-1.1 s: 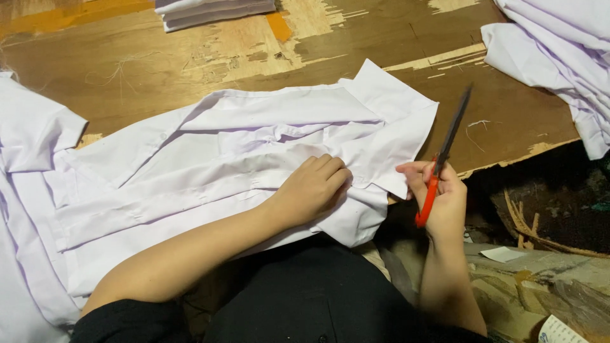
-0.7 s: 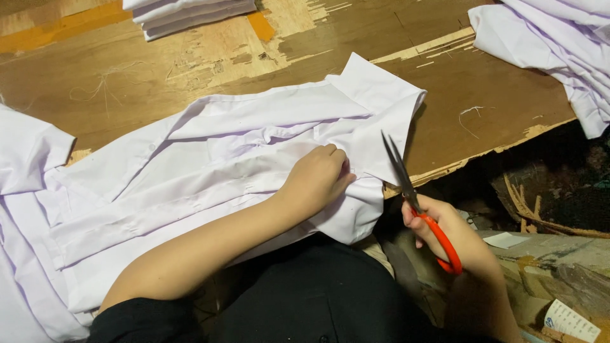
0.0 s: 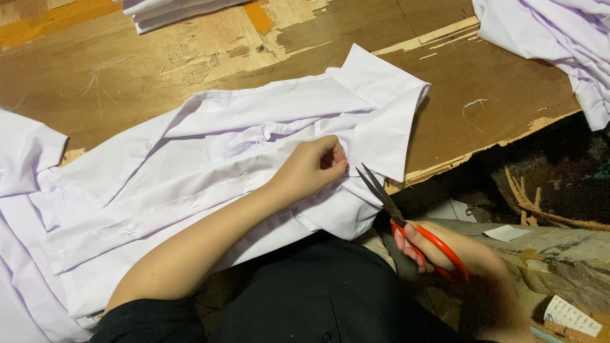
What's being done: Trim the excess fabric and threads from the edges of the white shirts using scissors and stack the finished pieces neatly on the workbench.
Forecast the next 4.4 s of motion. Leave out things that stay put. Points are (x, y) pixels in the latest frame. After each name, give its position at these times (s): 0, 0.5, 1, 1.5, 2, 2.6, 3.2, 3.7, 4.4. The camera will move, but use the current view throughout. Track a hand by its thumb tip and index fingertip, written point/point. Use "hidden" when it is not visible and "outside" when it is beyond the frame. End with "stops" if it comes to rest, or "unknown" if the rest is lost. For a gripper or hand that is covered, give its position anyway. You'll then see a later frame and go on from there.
red-handled scissors: (398, 217) (399, 217) (399, 215) (408, 220) (401, 217) (399, 214) (399, 200) (387, 195) (381, 190)
left hand: (343, 164)/(337, 167) (344, 171)/(348, 161) (343, 172)/(344, 167) (339, 163)/(347, 156) (343, 169)/(352, 162) (342, 172)/(343, 159) (330, 133)/(327, 128) (339, 141)/(342, 140) (335, 145)/(345, 143)
right hand: (404, 226)/(403, 254) (400, 216)/(407, 256) (402, 214)/(418, 258) (417, 232)/(417, 252) (404, 218)/(410, 253) (405, 213)/(417, 256) (387, 234)/(425, 214) (372, 225)/(405, 196) (373, 220)/(407, 194)

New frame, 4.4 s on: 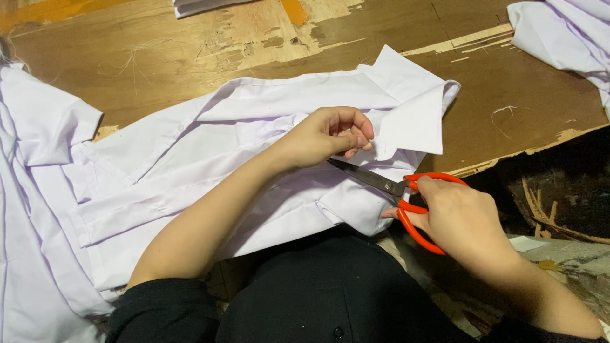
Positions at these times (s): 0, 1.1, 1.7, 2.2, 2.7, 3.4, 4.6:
red-handled scissors: (400, 190) (285, 59) (309, 46) (369, 39) (451, 66) (426, 87) (407, 87)
white collared shirt: (265, 162) (268, 155) (268, 155) (251, 159) (254, 166) (250, 167) (238, 166)
left hand: (361, 140)/(371, 139) (137, 32)/(122, 25) (122, 46)/(134, 21) (145, 155)/(127, 129) (123, 199)/(124, 197) (271, 162)/(272, 142) (294, 143)/(292, 131)
right hand: (390, 218)/(426, 195) (276, 80)/(304, 96) (295, 56)/(304, 75) (350, 63)/(378, 69) (408, 109)/(422, 94) (404, 125)/(408, 108) (387, 126)/(397, 107)

